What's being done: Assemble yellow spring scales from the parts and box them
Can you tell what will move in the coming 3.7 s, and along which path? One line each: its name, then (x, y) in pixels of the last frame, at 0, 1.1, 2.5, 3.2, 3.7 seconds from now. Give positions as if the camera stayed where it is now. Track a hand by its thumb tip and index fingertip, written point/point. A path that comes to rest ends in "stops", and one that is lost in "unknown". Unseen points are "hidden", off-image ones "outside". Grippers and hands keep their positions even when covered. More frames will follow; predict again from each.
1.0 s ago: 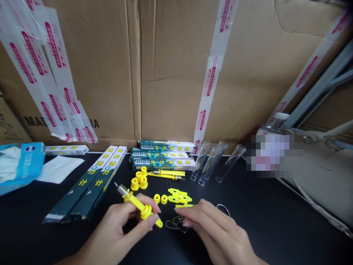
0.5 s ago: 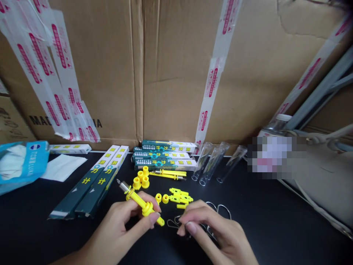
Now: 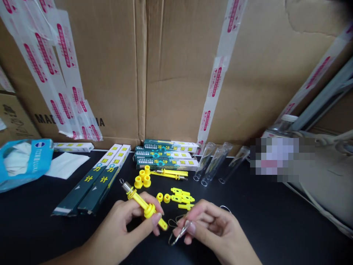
yellow scale rod with metal spring: (143, 204) (142, 202) (144, 204) (146, 201) (159, 212)
metal wire hook: (180, 233) (172, 222) (171, 231) (171, 230) (165, 249)
left hand: (160, 214)/(161, 219) (158, 206)/(157, 213) (158, 211)/(157, 218) (162, 209)/(156, 216) (168, 229)/(157, 240)
right hand: (184, 221)/(188, 223) (175, 227)/(184, 231) (173, 225)/(182, 232) (172, 245)/(174, 254) (176, 241)/(172, 256)

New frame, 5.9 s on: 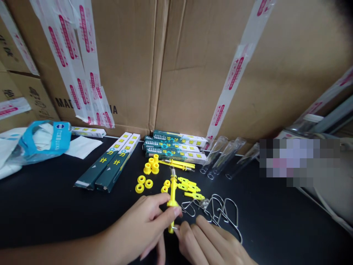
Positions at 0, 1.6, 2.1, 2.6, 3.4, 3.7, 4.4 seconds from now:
yellow scale rod with metal spring: (173, 199) (164, 195) (164, 210) (160, 217) (160, 210) (160, 207) (168, 205)
metal wire hook: (176, 228) (176, 238) hidden hidden hidden hidden hidden
left hand: (191, 205)/(177, 224) (180, 204)/(182, 192) (177, 188)/(180, 201) (181, 199)/(174, 201) unknown
right hand: (193, 232)/(183, 231) (172, 258)/(175, 264) unknown

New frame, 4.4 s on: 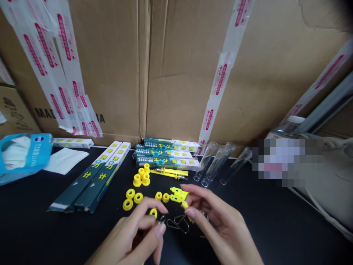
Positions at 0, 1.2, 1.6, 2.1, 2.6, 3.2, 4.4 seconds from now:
yellow scale rod with metal spring: (157, 227) hidden hidden (147, 259) outside outside outside
flat yellow slotted plastic piece: (188, 211) (178, 210) (175, 222) (188, 230) (190, 236) (191, 242) (188, 252)
left hand: (168, 219)/(167, 220) (170, 230)/(167, 237) (162, 219)/(160, 221) (166, 227)/(162, 228) (170, 228)/(167, 228) (171, 233)/(178, 253) (172, 249)/outside
right hand: (187, 209)/(181, 195) (182, 210)/(173, 215) (175, 225)/(167, 211) (167, 233)/(162, 226) (167, 232)/(165, 240) (177, 231)/(171, 239) (180, 240)/(169, 247)

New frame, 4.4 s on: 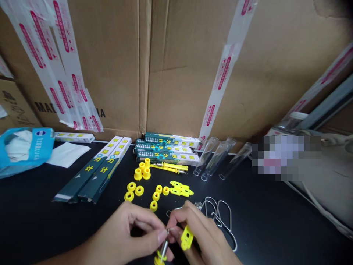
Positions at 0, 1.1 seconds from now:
yellow scale rod with metal spring: (160, 260) (145, 254)
left hand: (172, 235)/(175, 250) (160, 220)/(168, 232)

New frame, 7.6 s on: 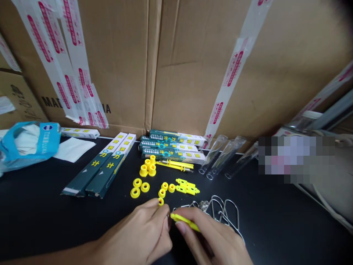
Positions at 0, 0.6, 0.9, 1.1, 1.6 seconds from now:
left hand: (161, 220)/(168, 233) (160, 222)/(165, 239) (158, 222)/(164, 239) (160, 221)/(164, 236) (157, 214)/(164, 230)

